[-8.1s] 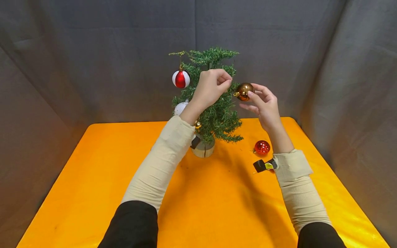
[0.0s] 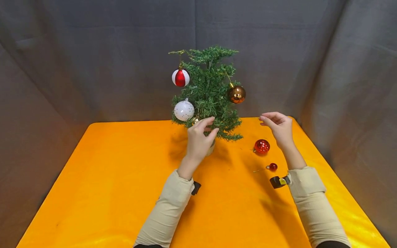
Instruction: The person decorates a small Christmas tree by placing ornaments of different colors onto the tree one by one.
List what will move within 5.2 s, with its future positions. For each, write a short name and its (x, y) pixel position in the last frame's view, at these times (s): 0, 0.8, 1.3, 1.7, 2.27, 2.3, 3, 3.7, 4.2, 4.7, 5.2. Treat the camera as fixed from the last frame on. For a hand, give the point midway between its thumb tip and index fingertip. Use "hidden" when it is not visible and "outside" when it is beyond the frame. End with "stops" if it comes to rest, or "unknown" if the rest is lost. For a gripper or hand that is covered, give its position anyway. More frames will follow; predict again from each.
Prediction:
right hand: (259, 117) (263, 132) (264, 136) (268, 141) (271, 150) (271, 151) (272, 157) (270, 162) (269, 162) (268, 162) (264, 159)

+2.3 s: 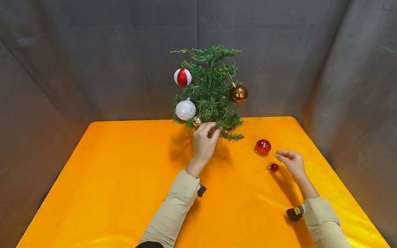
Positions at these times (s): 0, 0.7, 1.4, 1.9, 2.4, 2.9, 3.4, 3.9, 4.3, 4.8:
small dark red ball ornament: (274, 167) (274, 167) (274, 167) (274, 167) (272, 166) (268, 163) (266, 158) (263, 153) (260, 148) (254, 143)
right hand: (272, 151) (273, 158) (270, 163) (270, 163) (268, 162) (265, 160) (262, 155) (259, 150) (257, 146) (252, 142)

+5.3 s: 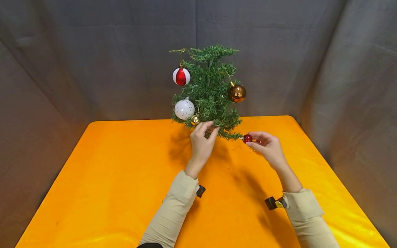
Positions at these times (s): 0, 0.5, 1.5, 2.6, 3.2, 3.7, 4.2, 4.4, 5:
small dark red ball ornament: (247, 139) (245, 136) (239, 130) (237, 130) (235, 140) (228, 145) (219, 148) (219, 145) (215, 143)
left hand: (217, 125) (216, 124) (220, 130) (225, 135) (223, 132) (222, 130) (221, 128) (221, 128) (218, 124)
right hand: (246, 138) (243, 136) (237, 129) (235, 130) (233, 137) (229, 144) (223, 136) (221, 133) (219, 127)

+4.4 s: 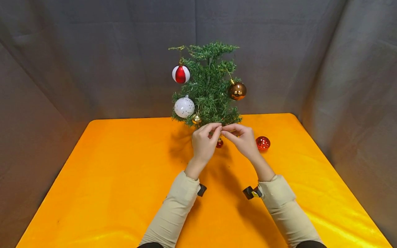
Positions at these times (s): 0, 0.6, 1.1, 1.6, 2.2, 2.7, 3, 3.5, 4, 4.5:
small dark red ball ornament: (219, 143) (215, 141) (217, 136) (217, 134) (219, 137) stops
left hand: (221, 126) (218, 122) (214, 117) (214, 115) (213, 119) (213, 121) (213, 121) (216, 122) (217, 125) (225, 131)
right hand: (221, 131) (220, 125) (220, 119) (220, 116) (220, 119) (221, 121) (223, 121) (231, 122) (241, 125) (252, 128)

